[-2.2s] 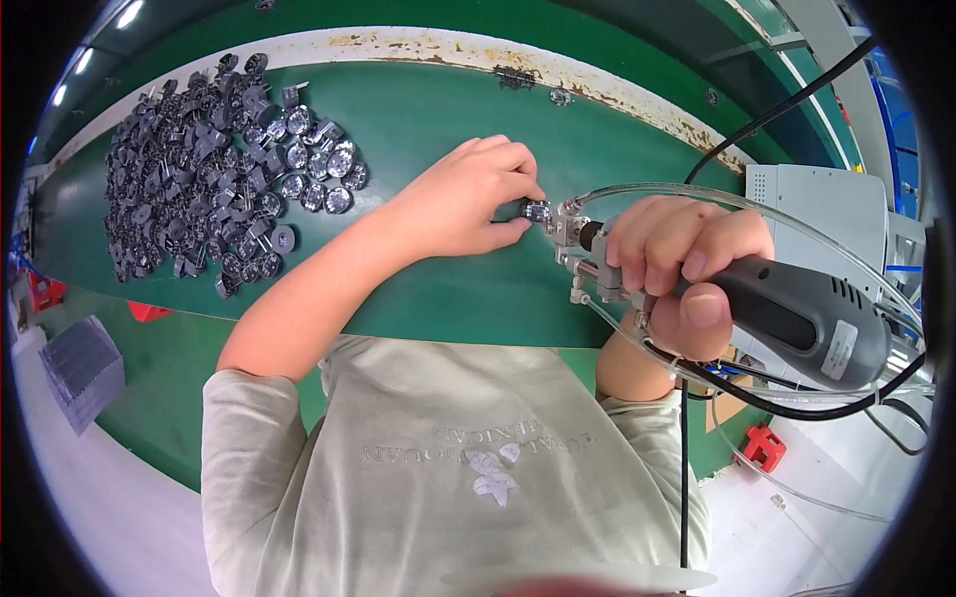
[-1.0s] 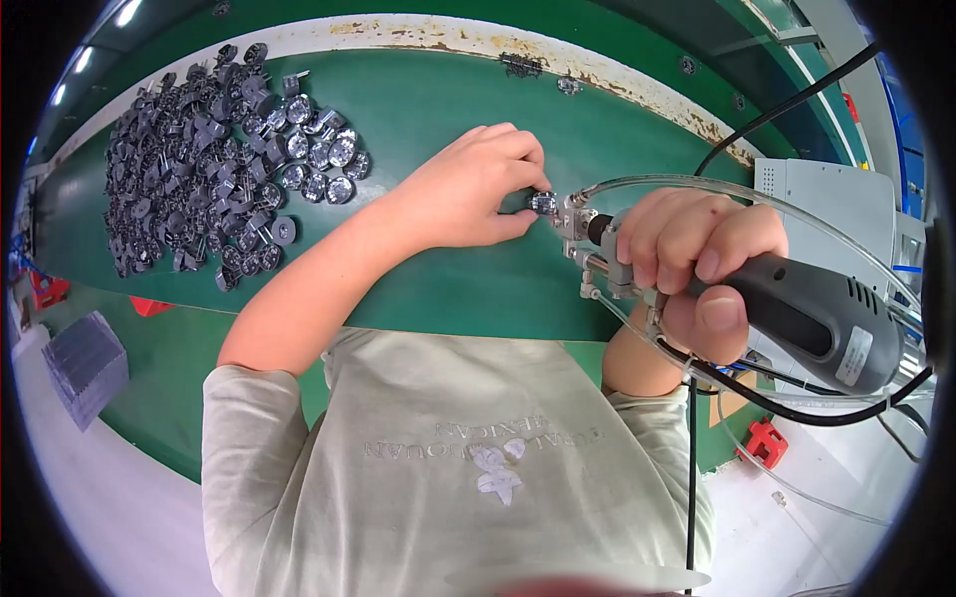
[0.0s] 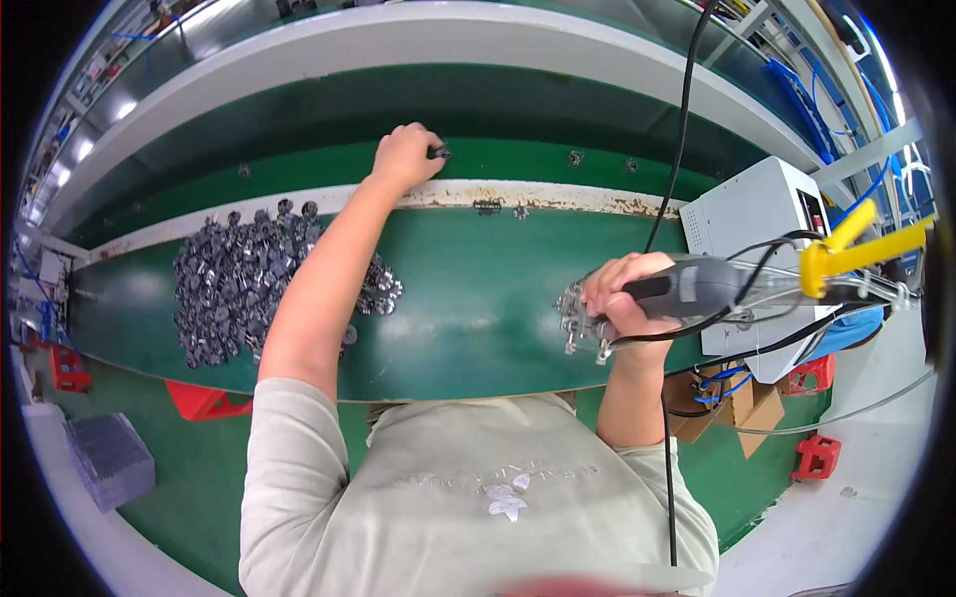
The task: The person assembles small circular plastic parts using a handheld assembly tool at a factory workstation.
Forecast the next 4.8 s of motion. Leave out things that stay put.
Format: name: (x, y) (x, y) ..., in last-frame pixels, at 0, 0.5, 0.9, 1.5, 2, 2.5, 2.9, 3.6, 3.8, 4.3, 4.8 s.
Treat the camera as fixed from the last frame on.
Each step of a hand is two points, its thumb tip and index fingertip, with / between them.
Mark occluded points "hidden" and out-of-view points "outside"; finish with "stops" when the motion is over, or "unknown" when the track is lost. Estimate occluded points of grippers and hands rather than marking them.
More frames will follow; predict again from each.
gray electric screwdriver with screw feeder: (669, 291) (651, 274) (638, 277) (648, 279) (642, 275) (630, 266) (615, 266) (605, 260) (596, 260) (619, 272) (599, 267)
small round black plastic part: (441, 152) (410, 145) (410, 145) (410, 145) (410, 145) (410, 145) hidden hidden hidden hidden hidden
small round black plastic part: (575, 158) hidden hidden hidden (490, 282) (486, 264) stops
small round black plastic part: (630, 166) (630, 166) (596, 195) (535, 248) (480, 295) stops
left hand: (441, 160)/(440, 151) (577, 171)/(586, 142) (604, 164)/(599, 156) (498, 299)/(503, 281) (494, 298)/(497, 274) (498, 298)/(509, 260) (495, 296)/(496, 275) stops
right hand: (600, 301)/(627, 285) (592, 273)/(615, 272) (590, 292)/(603, 294) (586, 305)/(601, 284) (590, 282)/(609, 266) (609, 281)/(608, 261) (593, 275)/(589, 259) (573, 271)/(583, 257) (537, 263)/(559, 255) (606, 294)/(606, 263) (578, 285)/(575, 267)

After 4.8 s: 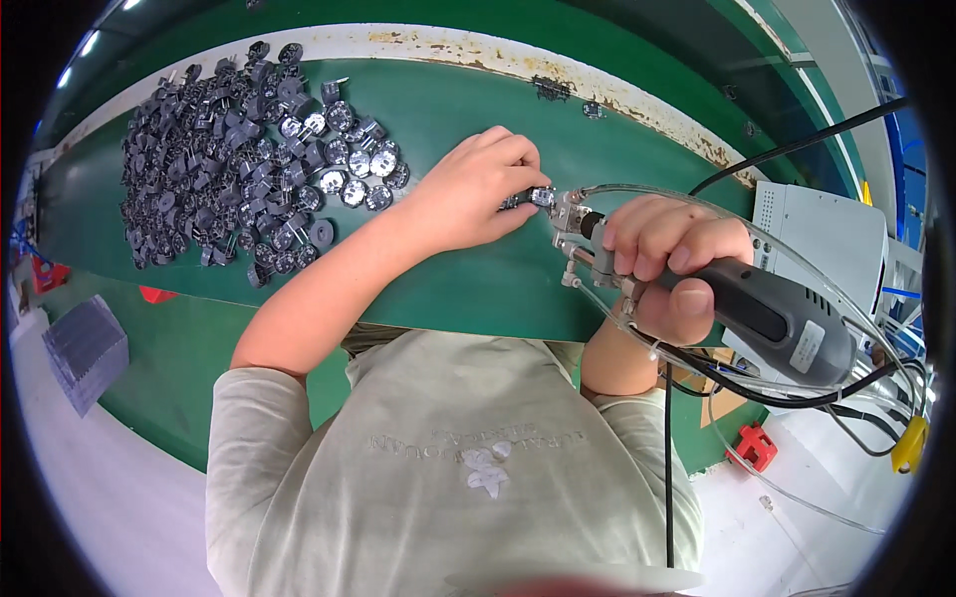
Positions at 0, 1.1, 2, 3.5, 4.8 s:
gray electric screwdriver with screw feeder: (724, 288) (753, 297) (732, 297) (760, 313) (730, 288)
right hand: (692, 305)/(683, 258) (752, 301)/(754, 272) (697, 328)/(705, 267) (743, 328)/(737, 263) (688, 296)/(692, 250)

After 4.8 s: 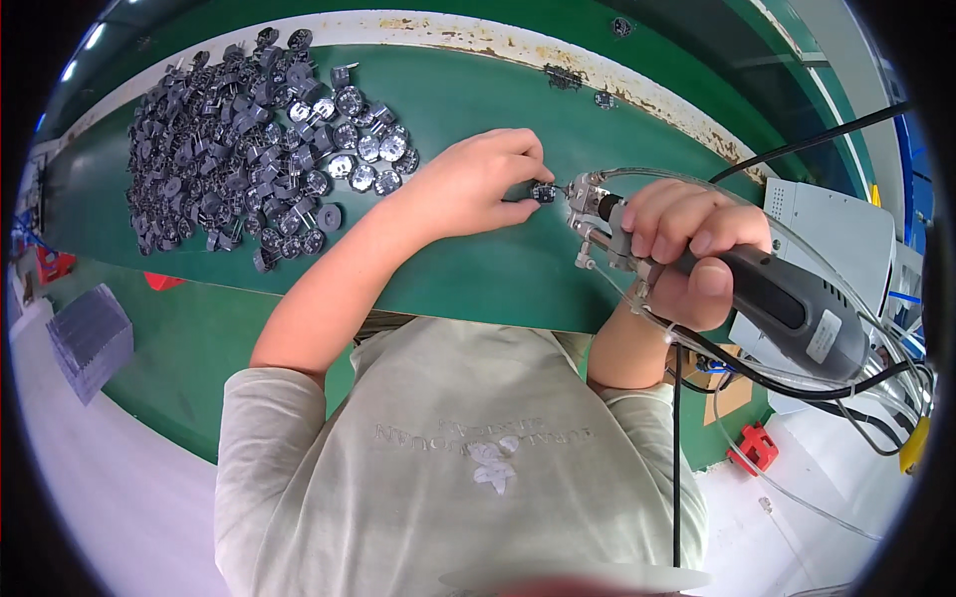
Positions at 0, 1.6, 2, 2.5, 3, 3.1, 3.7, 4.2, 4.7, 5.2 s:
gray electric screwdriver with screw feeder: (742, 279) (733, 293) (725, 287) (695, 266) (759, 328) (756, 328) (721, 311) (777, 302) (765, 292) (748, 283)
small round black plastic part: hidden hidden hidden hidden hidden hidden outside (545, 176) (553, 187) (552, 187)
right hand: (700, 285)/(704, 240) (700, 318)/(698, 256) (681, 307)/(687, 257) (585, 245)/(617, 233) (718, 342)/(724, 278) (712, 338)/(723, 278) (675, 317)/(695, 269) (726, 280)/(743, 262) (719, 292)/(724, 251) (707, 281)/(708, 241)

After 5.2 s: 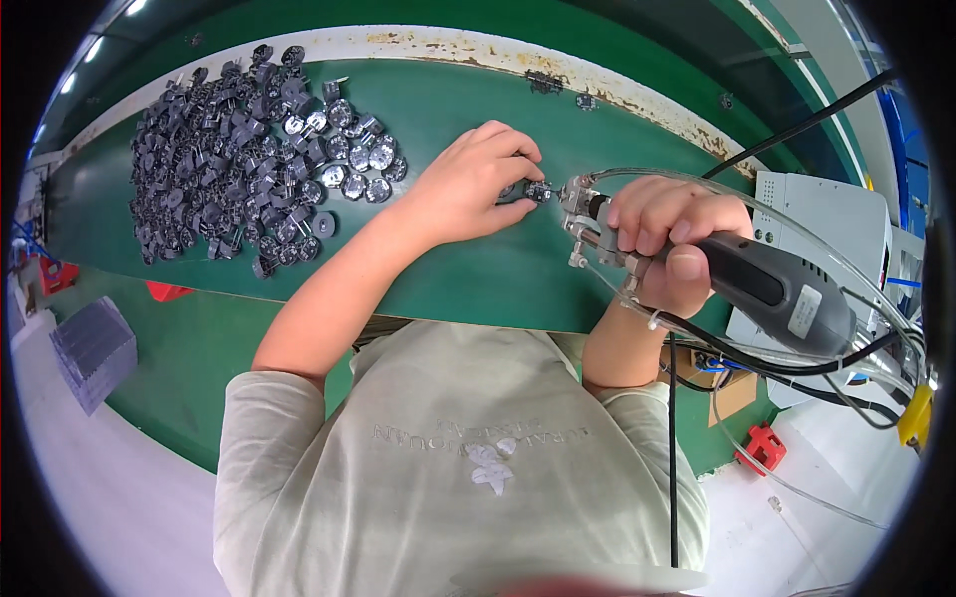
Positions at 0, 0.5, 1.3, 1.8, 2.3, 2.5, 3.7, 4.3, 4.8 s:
gray electric screwdriver with screw feeder: (729, 266) (722, 257) (732, 284) (716, 273) (709, 273) (702, 265) (735, 317) (749, 273) (735, 270)
small round black plastic part: (538, 191) (540, 191) (540, 191) (542, 193) (542, 194) (542, 192) (602, 34) hidden hidden
left hand: (523, 202)/(534, 178) (526, 202)/(535, 178) (523, 202)/(536, 181) (525, 205)/(536, 182) (523, 204)/(537, 182) (525, 204)/(537, 181) (601, 48)/(592, 18) (528, 207)/(537, 179) (526, 207)/(535, 182)
right hand: (684, 265)/(685, 227) (675, 249)/(674, 221) (672, 306)/(682, 250) (670, 284)/(673, 242) (671, 289)/(668, 245) (655, 280)/(652, 239) (638, 309)/(689, 283) (714, 271)/(714, 235) (697, 279)/(699, 235)

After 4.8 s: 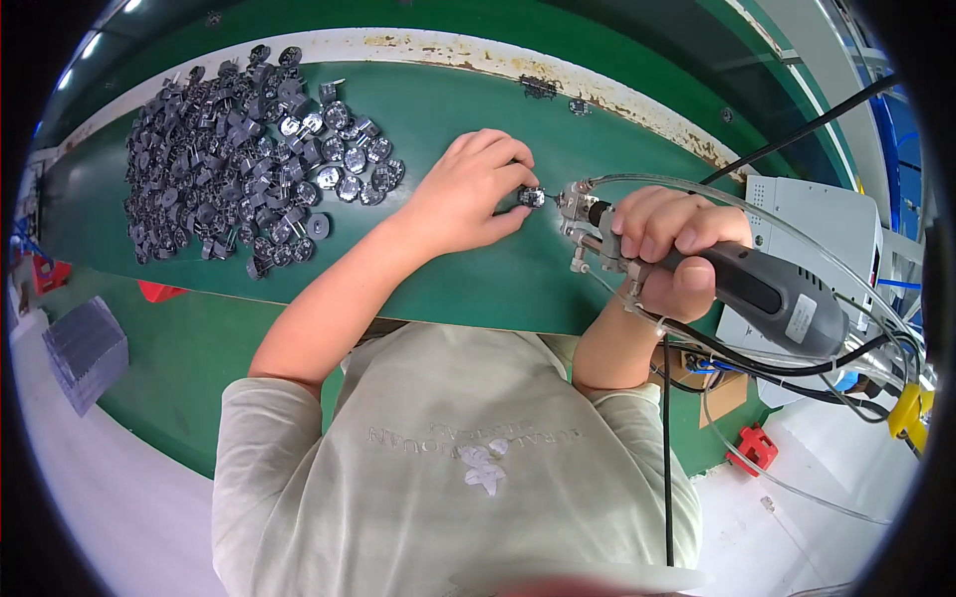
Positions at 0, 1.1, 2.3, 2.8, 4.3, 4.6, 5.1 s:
gray electric screwdriver with screw feeder: (724, 273) (743, 326) (699, 274) (749, 319) (717, 293) (711, 291) (707, 296)
small round black plastic part: (495, 195) (495, 195) (495, 195) (495, 195) (537, 215) stops
small round black plastic part: (530, 197) (533, 197) (534, 203) (523, 15) hidden hidden hidden
left hand: (518, 210)/(527, 185) (518, 212)/(531, 187) (521, 217)/(526, 198) (510, 56)/(525, 23) (522, 225)/(531, 200) unknown
right hand: (687, 281)/(690, 238) (712, 343)/(709, 286) (591, 274)/(632, 244) (715, 324)/(720, 270) (679, 322)/(677, 256) (666, 321)/(672, 253) (672, 330)/(672, 258)

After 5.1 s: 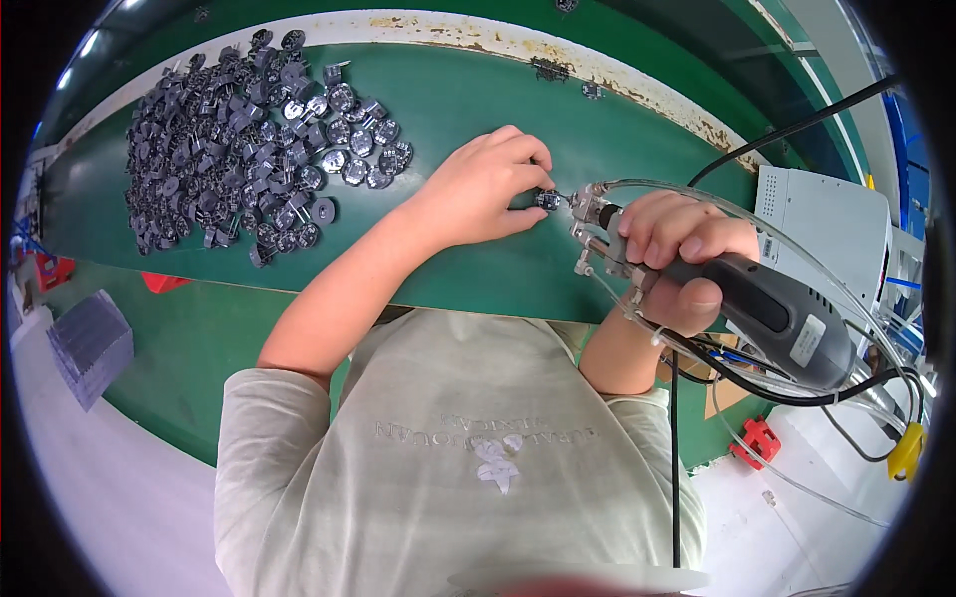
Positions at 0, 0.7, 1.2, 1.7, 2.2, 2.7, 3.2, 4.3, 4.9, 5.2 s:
gray electric screwdriver with screw feeder: (727, 287) (713, 253) (725, 300) (722, 297) (718, 301) (717, 296) (717, 290) (711, 290) (725, 296) (770, 297)
small round black plastic part: (548, 199) (546, 207) (544, 209) (541, 206) (541, 206) (537, 206) hidden hidden (530, 227) outside
right hand: (692, 321)/(691, 246) (607, 219)/(643, 214) (693, 315)/(688, 262) (681, 308)/(672, 257) (674, 315)/(666, 258) (673, 310)/(665, 255) (660, 305)/(667, 253) (641, 297)/(658, 253) (675, 297)/(677, 261) (738, 306)/(745, 254)

